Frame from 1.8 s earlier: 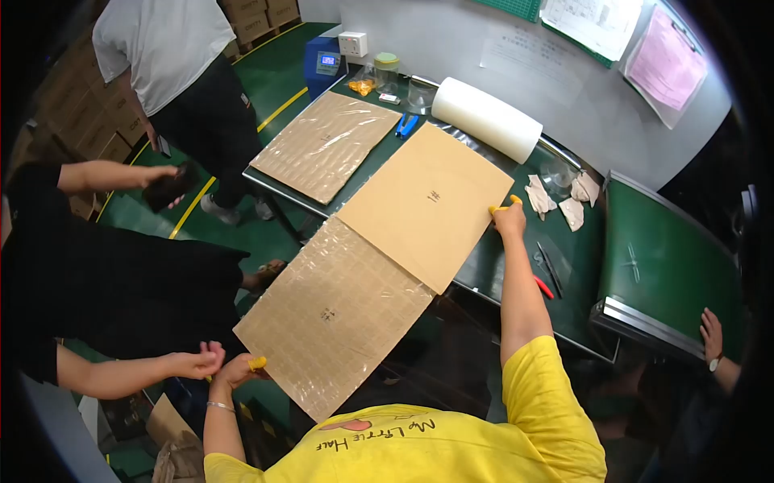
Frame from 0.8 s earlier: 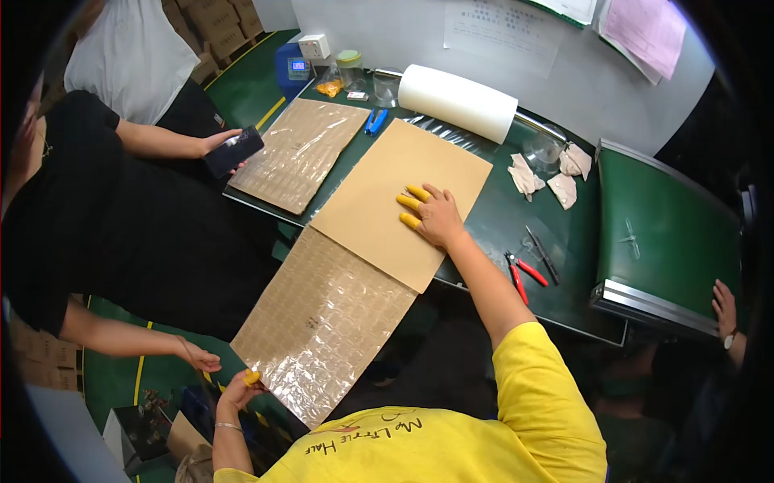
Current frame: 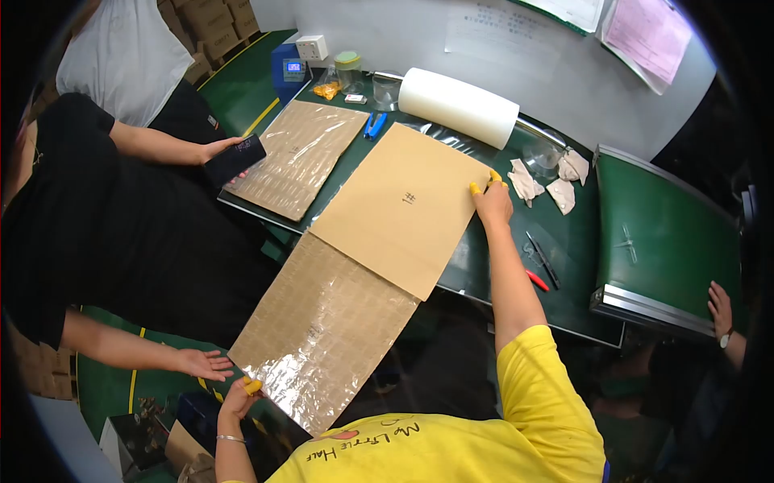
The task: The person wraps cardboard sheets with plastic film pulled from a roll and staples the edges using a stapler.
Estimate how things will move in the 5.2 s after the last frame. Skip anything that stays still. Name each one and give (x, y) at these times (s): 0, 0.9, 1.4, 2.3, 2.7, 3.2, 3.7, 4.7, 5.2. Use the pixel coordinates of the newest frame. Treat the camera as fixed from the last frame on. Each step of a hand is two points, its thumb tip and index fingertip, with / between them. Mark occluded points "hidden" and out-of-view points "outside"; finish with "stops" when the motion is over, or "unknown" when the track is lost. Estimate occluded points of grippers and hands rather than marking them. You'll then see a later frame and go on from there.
thin black utility knife: (543, 260) (543, 260) (543, 260) (543, 260) (537, 246) (537, 247) hidden hidden (398, 123)
left hand: (260, 382)/(258, 383) (257, 381)/(259, 383) (350, 325)/(354, 307) (403, 185)/(395, 173) (406, 189)/(397, 170) (411, 186)/(399, 171) stops
right hand: (475, 188)/(493, 184) (402, 241)/(400, 219) (404, 238)/(402, 216) (411, 231)/(410, 214) (545, 235)/(550, 228) (536, 239)/(544, 235) (532, 192)/(540, 187) (404, 116)/(406, 118) (403, 119)/(407, 122)

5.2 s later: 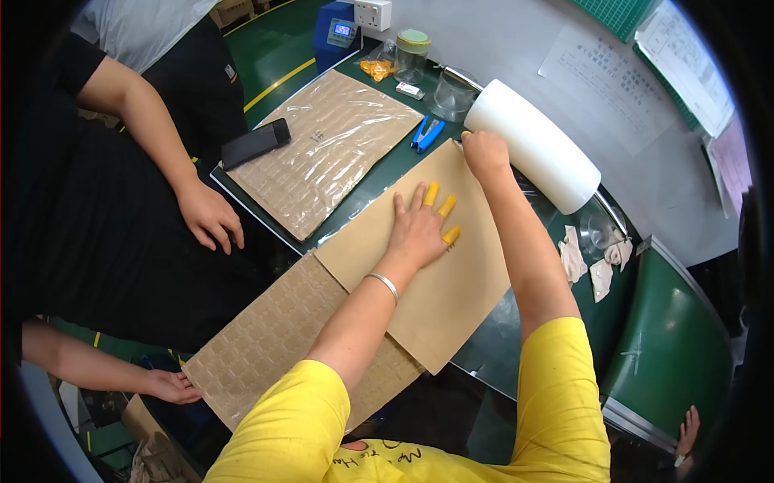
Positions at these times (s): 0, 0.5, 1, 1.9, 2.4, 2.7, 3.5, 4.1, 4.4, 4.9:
plain brown cardboard sheet: (423, 256) (425, 255) (430, 255) (440, 254) (445, 253) (440, 253) (431, 252) (443, 252) (439, 251) (432, 253)
thin black utility knife: (458, 142) (470, 151) (488, 166) (556, 236) (573, 270) (579, 287) (579, 287) (582, 289) (560, 256) (516, 201)
right hand: (469, 143)/(471, 146) (485, 157)/(485, 159) (504, 169)/(504, 173) (569, 246)/(572, 244) (569, 262)/(572, 252) (529, 211)/(528, 209) (494, 168)/(494, 165) (595, 313)/(599, 308) (591, 293)/(596, 291) (501, 162)/(504, 161)

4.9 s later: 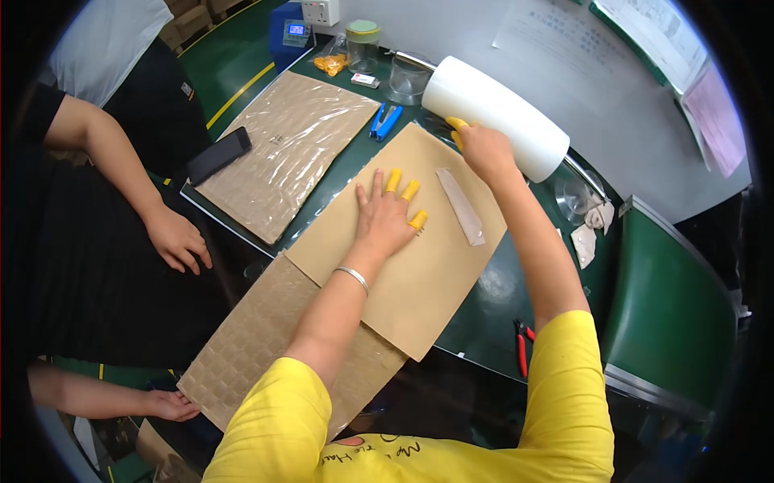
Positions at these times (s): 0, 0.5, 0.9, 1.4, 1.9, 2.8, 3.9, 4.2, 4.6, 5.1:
plain brown cardboard sheet: (402, 239) (402, 239) (403, 239) (402, 239) (408, 237) (389, 257) (397, 239) (417, 229) (428, 237) (528, 226)
film-covered cardboard sheet: (287, 343) (287, 343) (287, 343) (287, 343) (287, 343) (287, 343) (275, 370) stops
thin black utility knife: (483, 176) (423, 129) (424, 129) (456, 148) (550, 218) (585, 271) hidden hidden hidden hidden
left hand: (422, 212)/(407, 192) (420, 216)/(406, 192) (420, 212)/(404, 194) (421, 215)/(409, 189) (420, 216)/(408, 191) (244, 297)/(233, 278) (258, 282)/(267, 281) (260, 275)/(270, 278) (269, 274)/(275, 279) (268, 275)/(277, 280)
right hand: (461, 138)/(465, 138) (444, 140)/(447, 140) (443, 142)/(446, 141) (479, 166)/(484, 165) (552, 232)/(558, 221) (485, 244)/(507, 212) (483, 228)/(511, 195) (500, 226)/(525, 197) (536, 203)/(531, 202) (653, 241)/(645, 225)

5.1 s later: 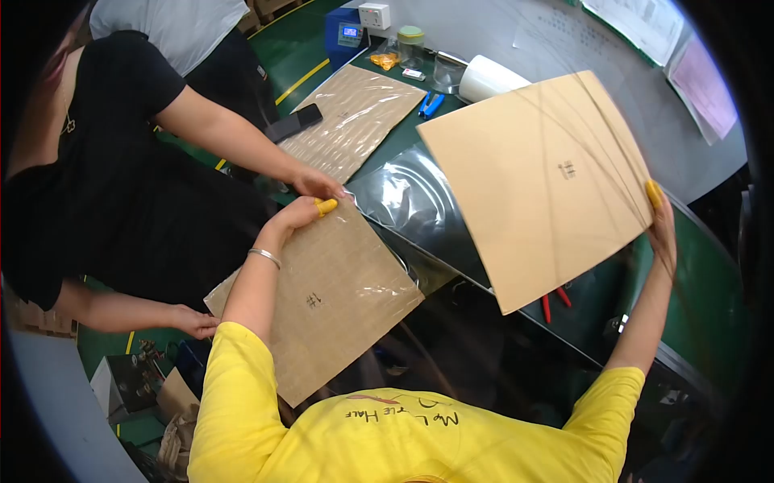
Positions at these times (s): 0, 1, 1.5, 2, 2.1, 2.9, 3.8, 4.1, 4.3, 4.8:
plain brown cardboard sheet: (544, 181) (187, 366) outside outside hidden hidden hidden hidden hidden hidden
film-covered cardboard sheet: (318, 298) (302, 294) (302, 294) (302, 294) (302, 294) (312, 294) (380, 249) (401, 235) (409, 224) (427, 206)
clear plastic film sheet: (414, 199) (414, 199) (414, 199) (414, 199) (414, 199) (445, 187) (474, 116) (490, 100) (493, 79) (516, 77)
left hand: (334, 204)/(339, 212) (202, 446)/(199, 431) outside (184, 462)/(181, 457) (181, 414)/(184, 408) (242, 345)/(261, 335) (326, 313)/(342, 305) (354, 300)/(370, 295) (370, 291)/(382, 286) (398, 327)/(402, 321)
right hand: (650, 188)/(643, 178) (502, 304)/(492, 246) (236, 425)/(219, 412) (478, 217)/(475, 206) (522, 181)/(524, 176) (529, 160)/(533, 159) (564, 84)/(570, 82) (570, 68)/(576, 67) (572, 57)/(576, 57) (584, 60)/(589, 57)

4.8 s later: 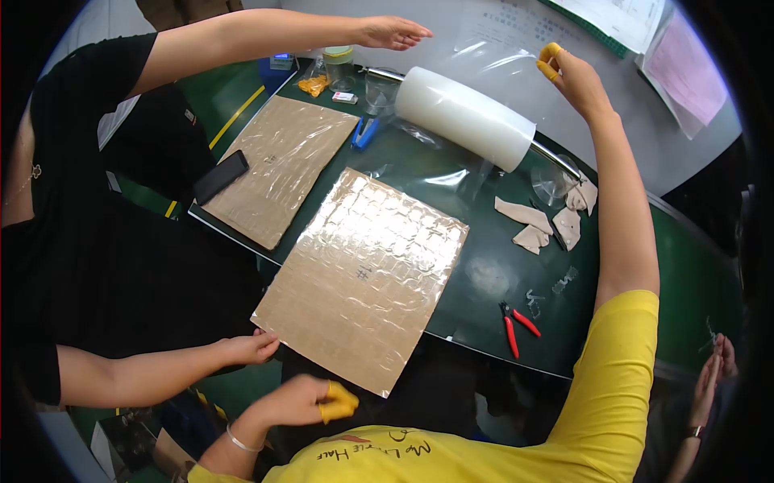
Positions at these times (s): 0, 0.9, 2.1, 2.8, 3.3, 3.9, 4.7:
film-covered cardboard sheet: (364, 277) (363, 273) (338, 302) (338, 302) (338, 302) (338, 302) (364, 280)
clear plastic film sheet: (453, 127) (451, 131) (340, 271) (355, 278) (350, 282) (351, 284) (364, 279)
left hand: (350, 413)/(355, 403) (467, 246)/(466, 226) (345, 325)/(356, 313) (275, 303)/(273, 297) (276, 335)/(276, 324) (282, 349)/(275, 342) (404, 225)/(408, 200)
right hand: (544, 65)/(551, 60) (526, 116)/(530, 102) (358, 361)/(367, 353) (340, 387)/(345, 380) (342, 391)/(352, 386) (352, 395)/(359, 387) (411, 262)/(420, 236)

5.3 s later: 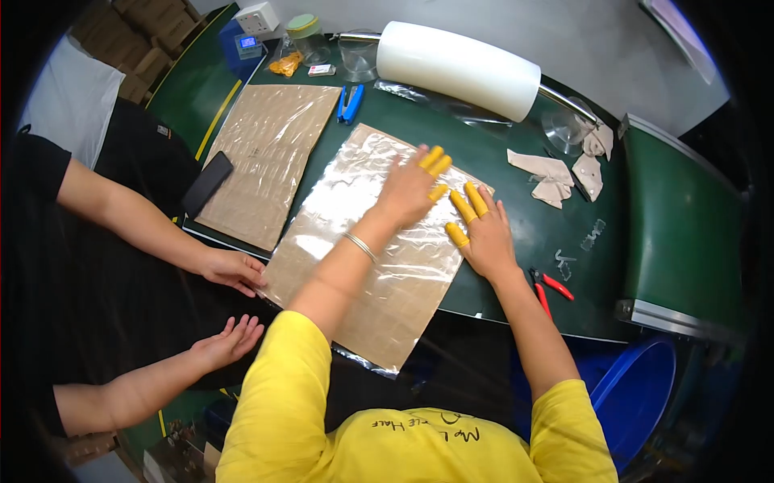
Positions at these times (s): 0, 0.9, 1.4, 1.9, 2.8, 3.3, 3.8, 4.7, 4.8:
film-covered cardboard sheet: (377, 246) (366, 257) (359, 273) (370, 259) (363, 267) (382, 254) (387, 246) (386, 253) (386, 253)
clear plastic film sheet: (377, 246) (368, 254) (360, 272) (371, 258) (363, 267) (381, 254) (386, 246) (386, 253) (386, 253)
blue stapler: (351, 103) (351, 103) (351, 103) (351, 103) (351, 103) (351, 103) (351, 103) (387, 285) (379, 371)
left hand: (442, 188)/(444, 159) (370, 432)/(388, 419) (362, 335)/(379, 328) (383, 345)/(395, 340) (285, 315)/(303, 305) (297, 314)/(316, 303) (335, 322)/(354, 317) (348, 403)/(349, 352) (353, 416)/(354, 364)
right hand: (452, 227)/(457, 197) (450, 230)/(453, 199) (385, 280)/(388, 244) (445, 192)/(451, 165) (316, 200)/(310, 171) (307, 225)/(306, 193) (369, 151)/(362, 138) (384, 315)/(397, 278) (384, 397)/(390, 365)

